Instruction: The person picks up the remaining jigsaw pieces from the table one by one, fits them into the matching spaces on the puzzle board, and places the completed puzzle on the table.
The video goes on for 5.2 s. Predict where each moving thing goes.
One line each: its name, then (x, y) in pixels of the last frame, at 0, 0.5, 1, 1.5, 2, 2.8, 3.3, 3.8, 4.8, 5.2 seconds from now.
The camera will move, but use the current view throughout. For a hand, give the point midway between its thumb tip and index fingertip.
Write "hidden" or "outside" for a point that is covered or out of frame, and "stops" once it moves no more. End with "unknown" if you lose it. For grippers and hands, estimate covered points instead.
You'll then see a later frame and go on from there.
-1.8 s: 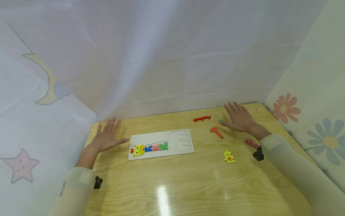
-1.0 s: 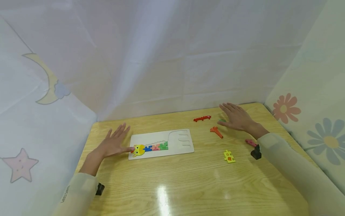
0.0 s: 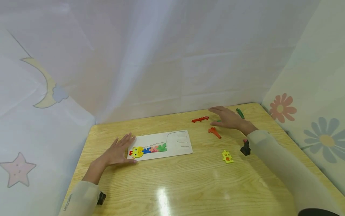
right hand: (214, 118) (211, 119) (207, 120) (204, 121) (203, 121) (203, 122) (203, 122) (203, 122) (200, 122) (198, 122)

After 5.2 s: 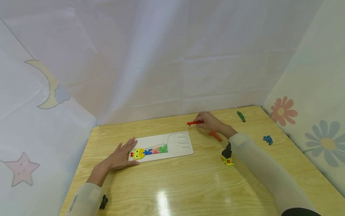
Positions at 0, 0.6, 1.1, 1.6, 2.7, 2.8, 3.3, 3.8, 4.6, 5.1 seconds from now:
long red puzzle piece: (196, 122) (190, 125) (185, 128) (180, 130) (172, 137) (172, 137) (167, 138) (164, 139) (159, 142) (156, 144)
right hand: (199, 124) (193, 127) (188, 130) (183, 133) (175, 140) (174, 140) (170, 141) (167, 142) (162, 145) (159, 147)

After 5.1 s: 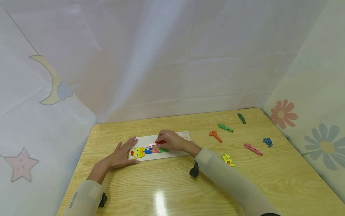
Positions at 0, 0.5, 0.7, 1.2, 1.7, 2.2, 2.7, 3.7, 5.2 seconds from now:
right hand: (160, 146) (157, 148) (157, 148) (156, 149) (156, 149) (156, 149) (156, 148) (157, 148) (169, 145)

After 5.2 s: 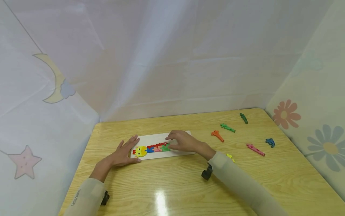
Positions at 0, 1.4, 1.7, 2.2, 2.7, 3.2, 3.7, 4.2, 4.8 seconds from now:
right hand: (170, 145) (191, 144) (196, 145) (203, 147) (210, 149) (217, 153) (224, 157) (228, 161) (230, 163)

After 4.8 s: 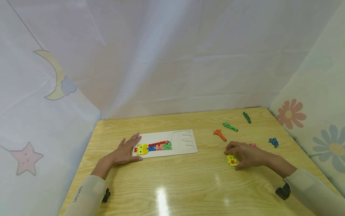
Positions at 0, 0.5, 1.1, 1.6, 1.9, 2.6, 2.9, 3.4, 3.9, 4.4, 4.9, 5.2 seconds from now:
yellow puzzle piece with orange spot: (232, 160) (232, 160) (232, 159) (229, 156) (228, 154) (223, 151) (220, 150) (215, 148) (211, 146) (207, 144) (203, 143) (201, 143)
right hand: (233, 163) (233, 162) (233, 161) (232, 158) (230, 157) (225, 154) (223, 152) (218, 149) (214, 147) (210, 146) (206, 145) (204, 145)

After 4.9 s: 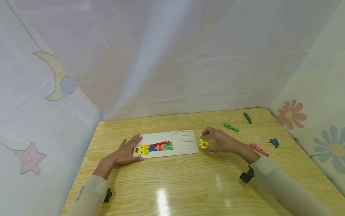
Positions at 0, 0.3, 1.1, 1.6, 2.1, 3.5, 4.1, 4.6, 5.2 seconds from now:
yellow puzzle piece with orange spot: (204, 143) (202, 143) (196, 143) (192, 144) (188, 144) (180, 144) (177, 143) stops
right hand: (207, 145) (205, 145) (199, 145) (195, 146) (191, 146) (181, 145) (179, 145) stops

